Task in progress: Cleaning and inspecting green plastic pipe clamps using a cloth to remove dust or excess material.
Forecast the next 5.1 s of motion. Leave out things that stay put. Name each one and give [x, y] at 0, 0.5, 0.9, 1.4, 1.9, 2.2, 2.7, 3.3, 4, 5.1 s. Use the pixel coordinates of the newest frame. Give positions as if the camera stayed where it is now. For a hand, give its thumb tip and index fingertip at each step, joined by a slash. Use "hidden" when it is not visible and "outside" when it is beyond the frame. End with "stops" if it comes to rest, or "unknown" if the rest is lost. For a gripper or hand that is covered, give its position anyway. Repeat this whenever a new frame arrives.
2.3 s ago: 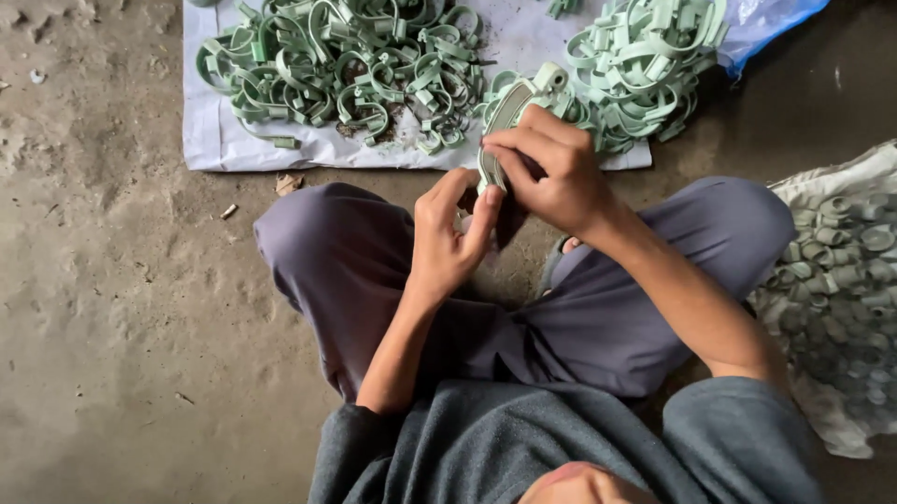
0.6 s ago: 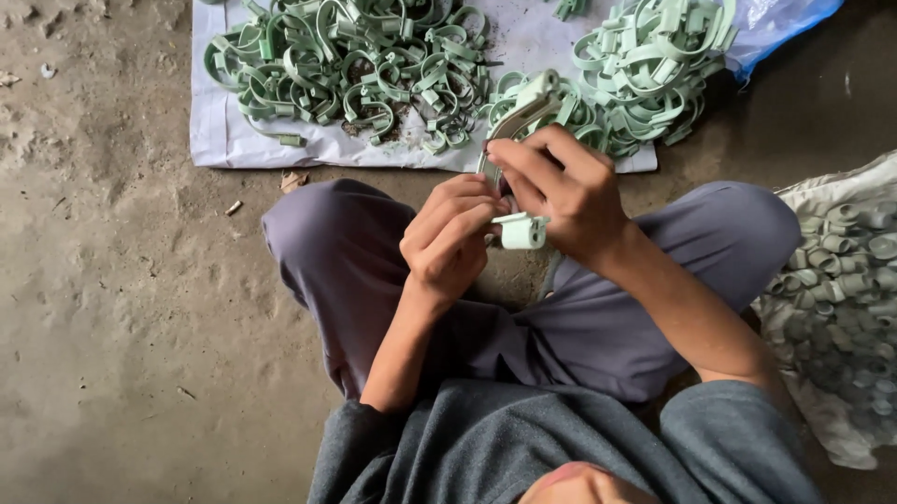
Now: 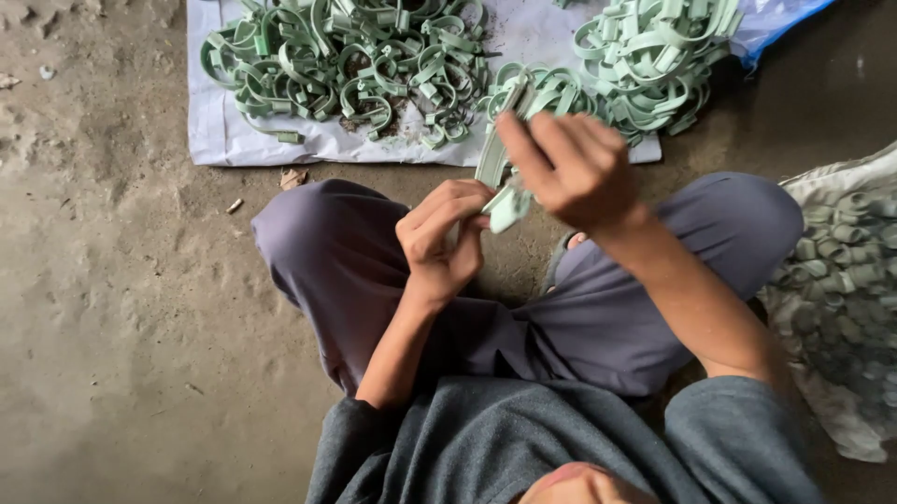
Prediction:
green U-shaped plastic pipe clamp: [495, 162] [500, 162] [500, 161] [485, 205] [476, 172] [505, 154] [488, 162] [503, 180] [499, 177] [489, 176]
maroon cleaning cloth: [521, 185] [536, 174] [538, 198] [547, 185] [532, 192] [543, 172] [547, 170] [534, 169] [543, 187] [524, 198]
left hand: [496, 208]/[495, 210] [496, 211]/[493, 214] [490, 223]/[488, 220] [423, 215]/[440, 214] [478, 207]/[453, 196] [498, 183]/[500, 166] [477, 190]/[478, 176] [500, 199]/[489, 196] [492, 195]/[487, 190] [464, 203]/[483, 206]
right hand: [525, 137]/[508, 120] [555, 99]/[540, 96] [513, 145]/[515, 127] [546, 116]/[533, 95] [526, 130]/[529, 139] [515, 136]/[513, 132] [571, 127]/[582, 91] [532, 123]/[528, 122] [546, 127]/[542, 130] [546, 153]/[528, 151]

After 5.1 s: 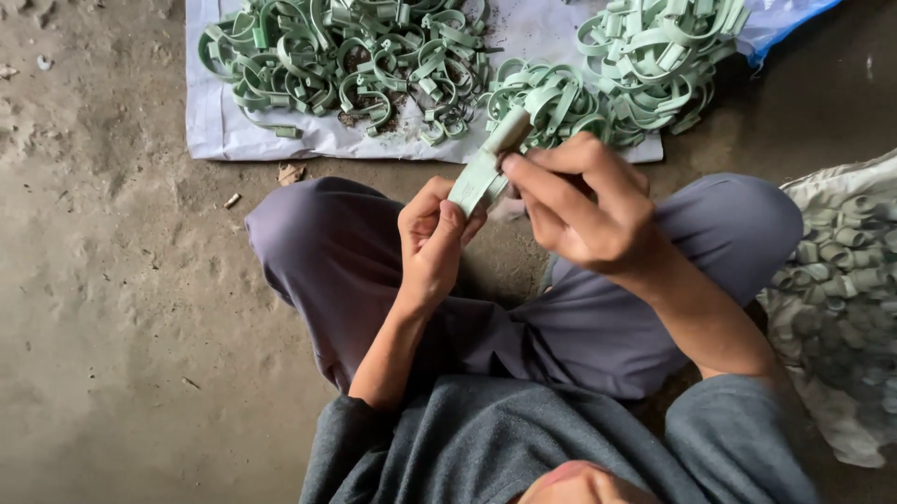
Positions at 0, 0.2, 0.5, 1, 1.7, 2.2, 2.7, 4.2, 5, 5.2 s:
green U-shaped plastic pipe clamp: [479, 176] [483, 179] [487, 181] [464, 157] [472, 159] [466, 157] [468, 165] [487, 118] [499, 97] [498, 91]
maroon cleaning cloth: [513, 200] [537, 188] [525, 194] [540, 196] [525, 198] [531, 177] [543, 178] [566, 159] [520, 199] [518, 189]
left hand: [454, 204]/[474, 206] [455, 210]/[471, 218] [468, 214]/[479, 219] [435, 185]/[462, 203] [445, 188]/[469, 202] [435, 187]/[461, 205] [435, 203]/[466, 201] [476, 203]/[500, 184] [475, 222]/[491, 180] [475, 227]/[493, 178]
right hand: [536, 154]/[517, 152] [552, 133]/[541, 126] [529, 161]/[525, 147] [562, 133]/[547, 134] [533, 125]/[521, 121] [522, 139]/[518, 135] [552, 108]/[548, 75] [556, 134]/[591, 108] [500, 161]/[502, 142] [516, 147]/[521, 141]

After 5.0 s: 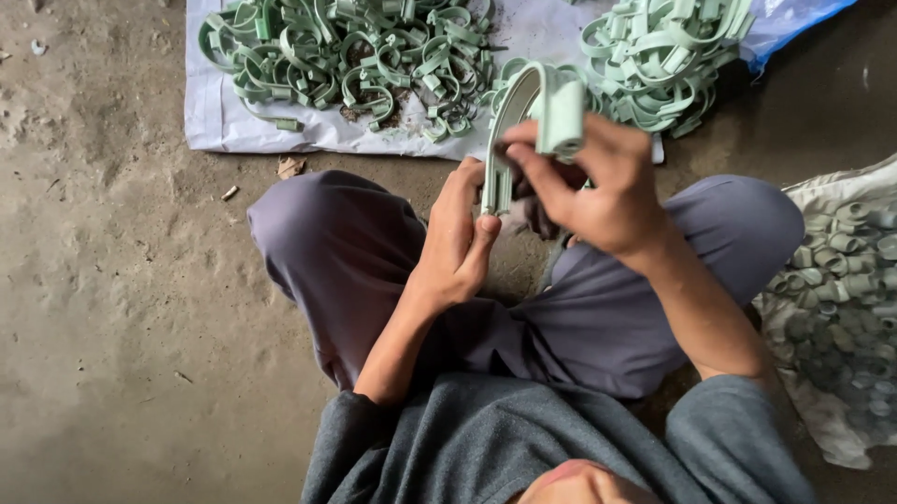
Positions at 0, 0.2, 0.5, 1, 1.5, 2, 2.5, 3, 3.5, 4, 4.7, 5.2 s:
green U-shaped plastic pipe clamp: [514, 92] [514, 86] [518, 77] [531, 88] [537, 86] [528, 106] [495, 139] [481, 142] [486, 148] [503, 162] [481, 194] [490, 135]
maroon cleaning cloth: [533, 196] [531, 186] [522, 187] [518, 210] [544, 207] [547, 161] [528, 207] [525, 192] [518, 200] [550, 174] [517, 226] [532, 193]
left hand: [489, 218]/[502, 176] [489, 223]/[505, 174] [490, 215]/[498, 173] [494, 223]/[503, 177] [504, 219]/[511, 181] [535, 237]/[484, 155] [488, 217]/[506, 214] [474, 192]/[493, 210] [468, 192]/[489, 207] [487, 206]/[494, 206] [430, 169]/[398, 114] [488, 184]/[486, 172]
right hand: [513, 157]/[516, 138] [530, 143]/[536, 137] [518, 175]/[497, 156] [506, 170]/[502, 150] [528, 124]/[523, 120] [533, 112]/[536, 105] [491, 168]/[481, 166] [489, 167]/[474, 163] [492, 173]/[478, 165] [562, 86]/[576, 114] [522, 144]/[506, 148] [498, 173]/[516, 135]

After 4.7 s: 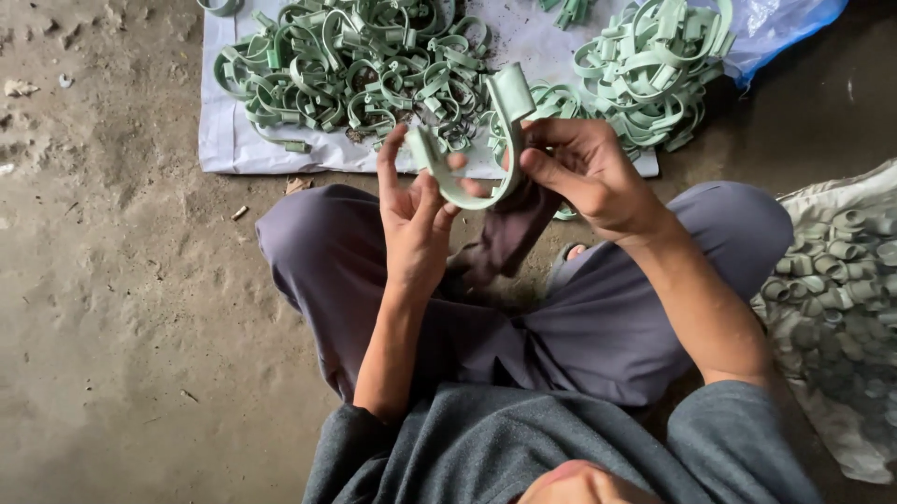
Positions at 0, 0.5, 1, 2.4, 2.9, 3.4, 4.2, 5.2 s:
green U-shaped plastic pipe clamp: [479, 199] [487, 143] [498, 168] [475, 157] [493, 170] [499, 161] [515, 114] [503, 129]
maroon cleaning cloth: [513, 227] [527, 196] [531, 201] [521, 207] [515, 205] [517, 222] [523, 177] [510, 217]
left hand: [431, 177]/[401, 128] [486, 190]/[484, 179] [495, 201]/[507, 210] [461, 181]/[470, 181] [485, 189]/[489, 184] [498, 192]/[496, 179] [455, 181]/[471, 162] [478, 184]/[494, 168]
right hand: [516, 150]/[502, 154] [495, 177]/[510, 142] [537, 129]/[535, 123] [518, 156]/[517, 151] [513, 161]/[504, 161] [500, 174]/[498, 172] [495, 169]/[506, 178] [487, 165]/[482, 162]

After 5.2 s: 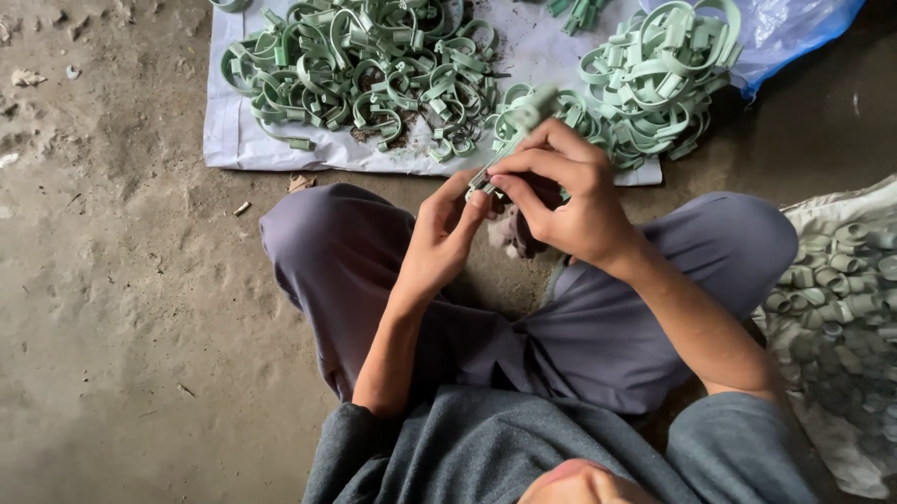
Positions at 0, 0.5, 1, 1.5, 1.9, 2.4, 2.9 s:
green U-shaped plastic pipe clamp: [513, 136] [521, 123] [518, 135] [531, 148] [504, 188] [496, 188] [491, 177]
maroon cleaning cloth: [517, 224] [534, 216] [540, 217] [552, 199] [535, 228] [531, 173] [542, 232]
left hand: [486, 190]/[502, 174] [508, 204]/[510, 176] [516, 217]/[519, 188] [515, 224]/[521, 191] [504, 187]/[506, 205] [518, 197]/[513, 219] [486, 180]/[479, 216]
right hand: [496, 171]/[491, 168] [521, 151]/[518, 141] [538, 130]/[556, 144] [552, 126]/[541, 107] [522, 153]/[515, 138] [530, 178]/[529, 180] [572, 184]/[584, 180]

